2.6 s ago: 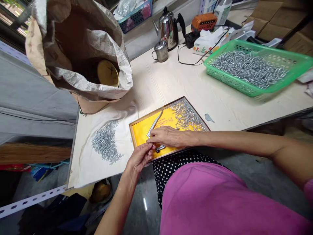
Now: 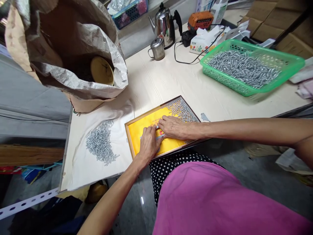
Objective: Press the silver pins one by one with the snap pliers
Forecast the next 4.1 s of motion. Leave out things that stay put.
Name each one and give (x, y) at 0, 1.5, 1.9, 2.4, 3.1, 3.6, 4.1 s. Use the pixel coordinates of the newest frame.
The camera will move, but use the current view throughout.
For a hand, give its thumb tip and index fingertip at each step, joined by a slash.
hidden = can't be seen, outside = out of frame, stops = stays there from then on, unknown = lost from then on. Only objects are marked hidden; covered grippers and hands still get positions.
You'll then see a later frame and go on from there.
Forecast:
silver snap pliers: (159, 133) (151, 139) (155, 138) (156, 139) (156, 140) (155, 139) (155, 138)
left hand: (162, 135)/(158, 127) (124, 141)/(126, 141) (147, 146)/(146, 149) (151, 148)/(150, 153) (152, 149)/(151, 154) (158, 140)/(153, 128) (157, 138)/(155, 136)
right hand: (160, 135)/(160, 128) (158, 121)/(158, 124) (161, 121)/(161, 124) (162, 121)/(163, 124) (168, 143)/(160, 127) (159, 135)/(149, 127) (159, 132)/(158, 134)

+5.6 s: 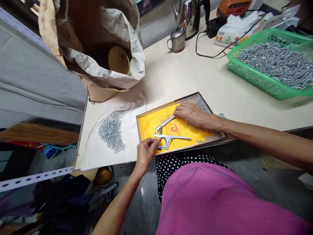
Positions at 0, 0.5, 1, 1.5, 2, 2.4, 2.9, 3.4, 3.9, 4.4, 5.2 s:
silver snap pliers: (167, 134) (167, 134) (167, 136) (167, 136) (168, 135) (168, 133) (165, 133) (157, 135) (158, 124) (163, 133) (162, 132)
left hand: (159, 141)/(160, 143) (160, 142)/(159, 145) (162, 144)/(159, 151) (161, 144)/(158, 151) (171, 142)/(168, 129) (169, 134)/(166, 127) (169, 135)/(164, 125) (141, 140)/(143, 141) (151, 145)/(152, 147) (118, 127)/(119, 128) (122, 127)/(123, 128)
right hand: (179, 115)/(179, 118) (178, 115)/(177, 117) (177, 119)/(176, 119) (180, 141)/(170, 120) (178, 137)/(168, 124) (172, 129)/(168, 127) (167, 134)/(166, 124) (168, 136)/(166, 141) (165, 127)/(168, 128) (169, 134)/(173, 134) (169, 133)/(172, 132)

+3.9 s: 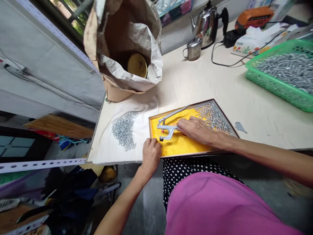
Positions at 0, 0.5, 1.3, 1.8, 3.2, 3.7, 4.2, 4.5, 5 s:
silver snap pliers: (169, 126) (173, 136) (173, 134) (172, 134) (174, 135) (175, 136) (175, 137) (175, 136) (179, 135)
small silver pin: hidden hidden (136, 127) (168, 143) (170, 145) (170, 146) (169, 147) hidden hidden
left hand: (160, 146)/(161, 148) (130, 126)/(130, 127) (134, 126)/(135, 127) (171, 142)/(165, 145) (175, 146)/(168, 149) (173, 147)/(168, 150) (172, 147)/(168, 150) (168, 143)/(166, 145) (181, 139)/(179, 128)
right hand: (177, 129)/(179, 131) (180, 137)/(183, 138) (180, 137)/(182, 136) (179, 136)/(181, 135) (179, 126)/(175, 126) (177, 124)/(178, 121) (184, 140)/(177, 123) (183, 139)/(182, 129) (185, 138)/(184, 131)

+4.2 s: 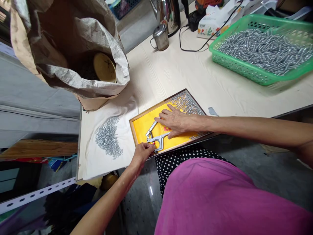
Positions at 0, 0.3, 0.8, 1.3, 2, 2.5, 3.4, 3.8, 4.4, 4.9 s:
silver snap pliers: (158, 135) (158, 134) (162, 132) (162, 133) (151, 139) (161, 139) (160, 139) (158, 138) (157, 128) (157, 128)
small silver pin: hidden hidden hidden hidden hidden hidden (118, 127) (147, 140) (149, 137) (152, 136)
left hand: (157, 146)/(154, 150) (153, 143)/(152, 145) (164, 136)/(160, 125) (163, 137)/(161, 130) (123, 138)/(126, 136) (114, 130)/(117, 131) (118, 127)/(120, 130) (145, 141)/(146, 144) (147, 138)/(146, 138) (151, 136)/(151, 138)
right hand: (167, 137)/(158, 121) (166, 136)/(164, 125) (167, 134)/(166, 127) (165, 137)/(165, 128) (155, 120)/(161, 121) (166, 121)/(171, 122) (165, 121)/(165, 121) (166, 142)/(167, 140) (167, 128)/(166, 130) (167, 128)/(166, 130)

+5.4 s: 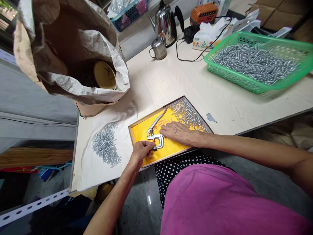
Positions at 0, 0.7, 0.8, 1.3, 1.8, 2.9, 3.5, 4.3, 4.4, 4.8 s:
silver snap pliers: (156, 133) (157, 134) (157, 134) (157, 134) (160, 137) (154, 143) (153, 144) (155, 140) stops
small silver pin: hidden hidden hidden hidden hidden hidden hidden (144, 154) (146, 154) (152, 150)
right hand: (165, 134)/(164, 136) (165, 136)/(156, 123) (165, 136)/(156, 121) (164, 136)/(162, 123) (164, 140)/(160, 128) (167, 141)/(162, 140) (165, 142)/(162, 142) (165, 138)/(166, 141) stops

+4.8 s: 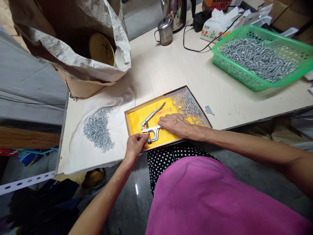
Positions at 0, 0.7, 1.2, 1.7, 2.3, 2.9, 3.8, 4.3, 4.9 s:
small silver pin: (148, 136) (148, 138) (149, 138) (149, 138) (149, 138) (148, 137) (145, 137) (157, 140) (145, 138)
left hand: (150, 134)/(147, 139) (151, 136)/(149, 141) (153, 136)/(149, 142) (154, 136)/(149, 142) (153, 137)/(149, 141) (153, 135)/(148, 141) (144, 131)/(141, 136) (162, 139)/(155, 138) (147, 135)/(145, 137)

